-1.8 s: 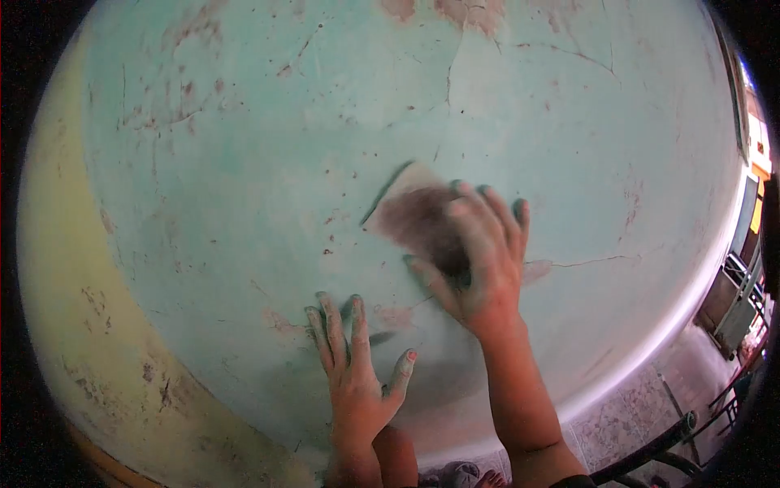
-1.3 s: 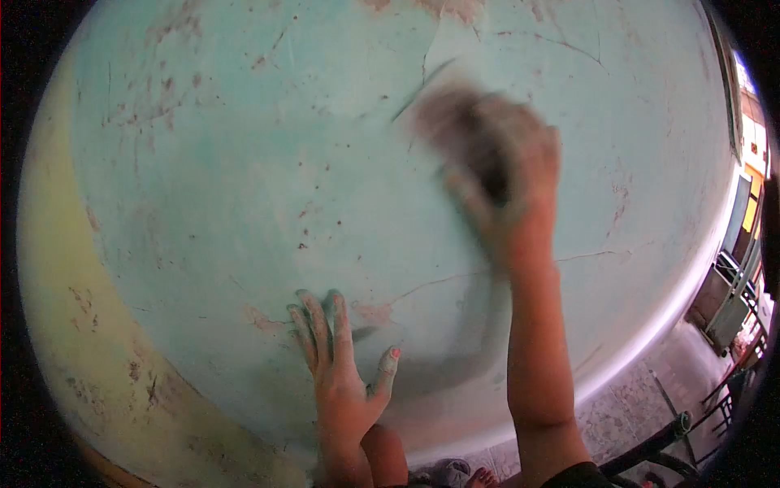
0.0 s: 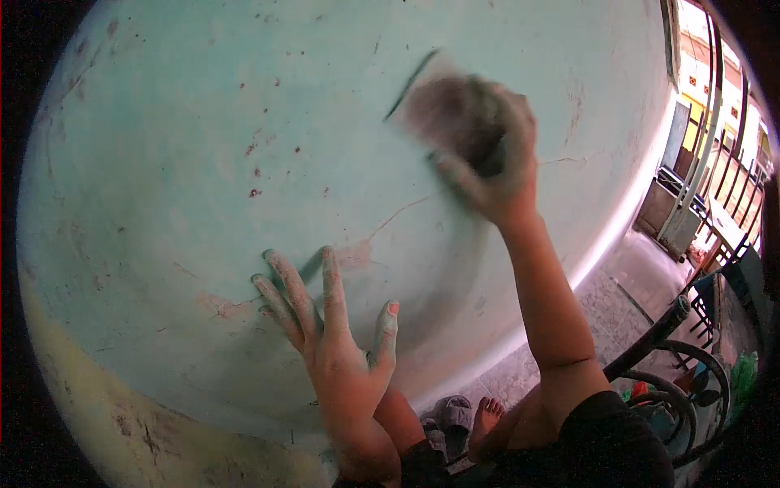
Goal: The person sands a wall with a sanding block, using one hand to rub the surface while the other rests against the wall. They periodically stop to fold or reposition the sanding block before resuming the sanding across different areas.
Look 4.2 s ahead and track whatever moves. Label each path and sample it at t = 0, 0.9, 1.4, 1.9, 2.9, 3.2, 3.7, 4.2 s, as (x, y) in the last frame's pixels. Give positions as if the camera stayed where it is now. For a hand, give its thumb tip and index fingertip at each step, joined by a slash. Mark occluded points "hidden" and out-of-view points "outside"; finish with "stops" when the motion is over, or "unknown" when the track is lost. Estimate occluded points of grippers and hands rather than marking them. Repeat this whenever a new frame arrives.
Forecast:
worn brown sanding block: (448, 116) (443, 143) (540, 75) (534, 79) (534, 88) (421, 136) (404, 143) (428, 126)
left hand: (389, 306)/(326, 251) (382, 308)/(325, 254) (377, 310)/(320, 258) (377, 300)/(294, 254) (381, 305)/(286, 255) (379, 288)/(300, 248) (387, 288)/(318, 244) (400, 292)/(330, 245)
right hand: (438, 157)/(486, 87) (450, 164)/(476, 110) (519, 87)/(560, 66) (509, 99)/(561, 70) (512, 111)/(562, 82) (424, 178)/(447, 113) (403, 180)/(435, 112) (419, 165)/(468, 95)

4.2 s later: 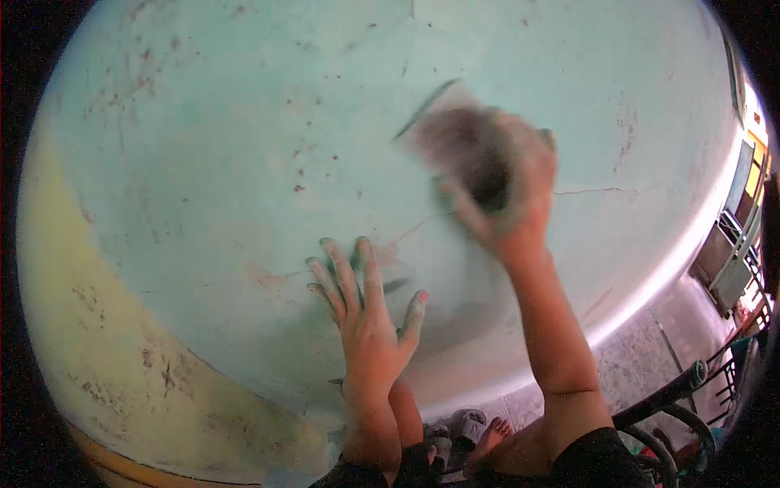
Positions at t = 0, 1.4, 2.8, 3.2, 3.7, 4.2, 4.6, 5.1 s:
worn brown sanding block: (458, 144) (459, 160) (510, 127) (523, 121) (524, 130) (538, 130) (605, 122) (601, 121)
right hand: (451, 179)/(495, 116) (481, 179)/(510, 124) (494, 152)/(545, 108) (499, 146)/(550, 111) (507, 161)/(553, 115) (518, 161)/(567, 111) (585, 136)/(627, 116) (579, 135)/(622, 114)

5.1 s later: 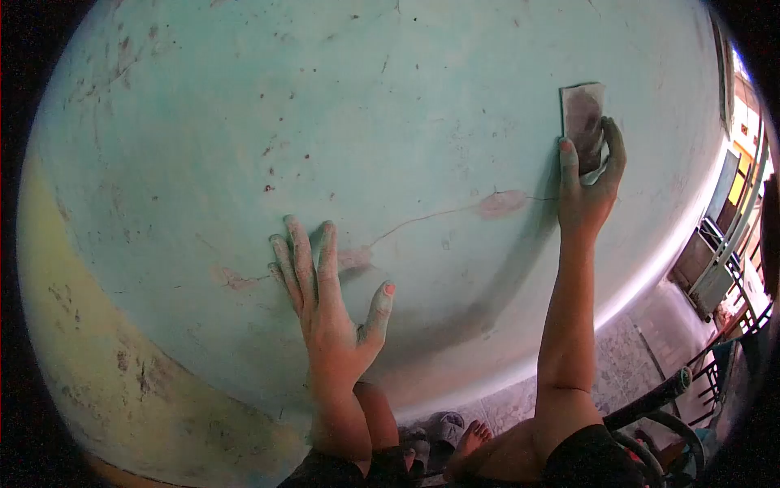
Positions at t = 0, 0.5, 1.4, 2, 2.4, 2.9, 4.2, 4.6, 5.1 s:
worn brown sanding block: (584, 128) (583, 127) (648, 135) (592, 132) (550, 138) (368, 230) (347, 307) (325, 310) (329, 278)
left hand: (387, 286)/(326, 225) (385, 286)/(327, 226) (382, 300)/(339, 246) (379, 324)/(361, 273) (344, 321)/(330, 285) (357, 375)/(312, 308) (310, 312)/(311, 306) (288, 313)/(293, 308) (253, 316)/(282, 309)
right hand: (560, 142)/(606, 122) (561, 138)/(607, 121) (701, 157)/(641, 89) (647, 145)/(582, 93) (548, 184)/(589, 116) (373, 302)/(426, 200) (363, 343)/(274, 308) (356, 348)/(262, 315) (368, 346)/(295, 263)

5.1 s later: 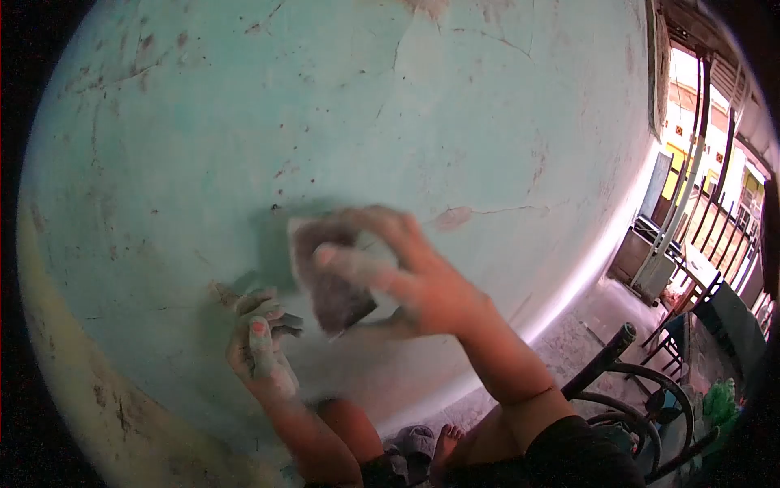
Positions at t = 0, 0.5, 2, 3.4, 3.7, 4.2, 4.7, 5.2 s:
worn brown sanding block: (331, 271) (433, 179) (424, 102) (413, 143) (406, 146) (433, 169) (432, 208) (447, 187)
left hand: (254, 318)/(275, 313) (256, 317)/(258, 300) (260, 306)/(228, 288) (263, 311)/(229, 298) (262, 311)/(230, 299) (274, 306)/(231, 299) (280, 307)/(228, 307) (278, 313)/(229, 307)
right hand: (357, 330)/(318, 253) (403, 224)/(451, 139) (399, 144)/(432, 57) (421, 193)/(392, 132) (419, 197)/(395, 138) (434, 203)/(423, 168) (444, 240)/(420, 214) (459, 207)/(439, 182)

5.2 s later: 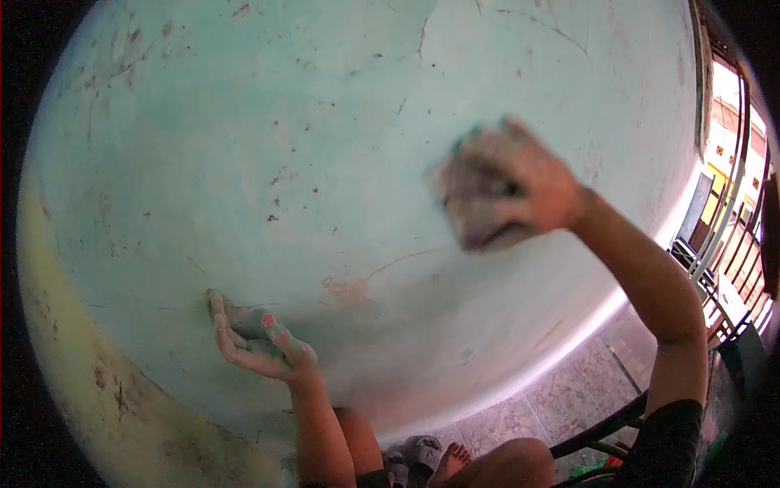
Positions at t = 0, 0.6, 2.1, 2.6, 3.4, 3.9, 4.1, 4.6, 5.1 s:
worn brown sanding block: (479, 198) (529, 82) (445, 99) (457, 144) (407, 169) (476, 179) (415, 195) (483, 176) (484, 183)
left hand: (267, 328)/(214, 315) (269, 322)/(226, 314) (259, 319)/(225, 309) (281, 337)/(228, 338) (318, 336)/(250, 328) (331, 338)/(267, 322) (331, 342)/(268, 327) (337, 340)/(278, 322) (356, 321)/(344, 285)
right hand: (492, 222)/(469, 192) (504, 128)/(533, 46) (434, 173)/(415, 61) (403, 224)/(437, 127) (365, 204)/(402, 141) (432, 195)/(497, 149) (390, 234)/(421, 175) (449, 200)/(495, 152) (453, 204)/(499, 174)

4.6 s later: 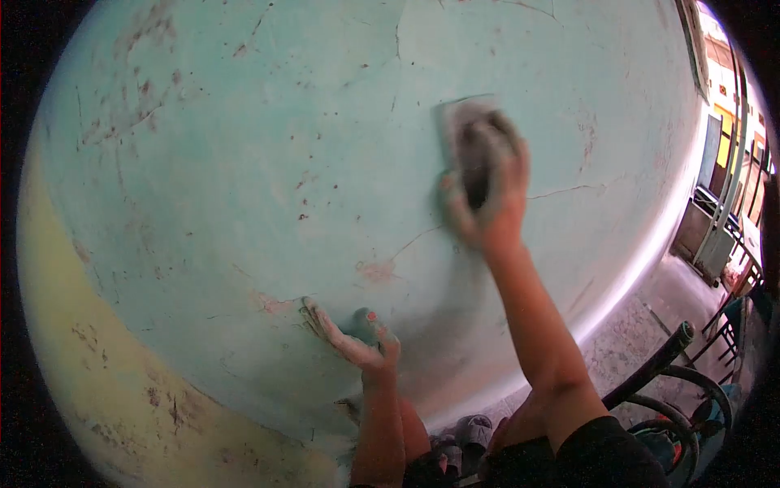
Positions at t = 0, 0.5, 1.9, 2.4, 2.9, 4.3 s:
worn brown sanding block: (475, 149) (479, 155) (476, 141) (477, 110) (467, 111) (545, 125)
left hand: (374, 318)/(319, 310) (385, 292)/(370, 262) (422, 300)/(376, 252) (427, 299)/(373, 249) (434, 307)/(383, 254) (439, 310)/(392, 256)
right hand: (451, 176)/(481, 126) (456, 178)/(489, 144) (459, 177)/(469, 133) (460, 149)/(463, 104) (456, 139)/(472, 94) (594, 140)/(556, 105)

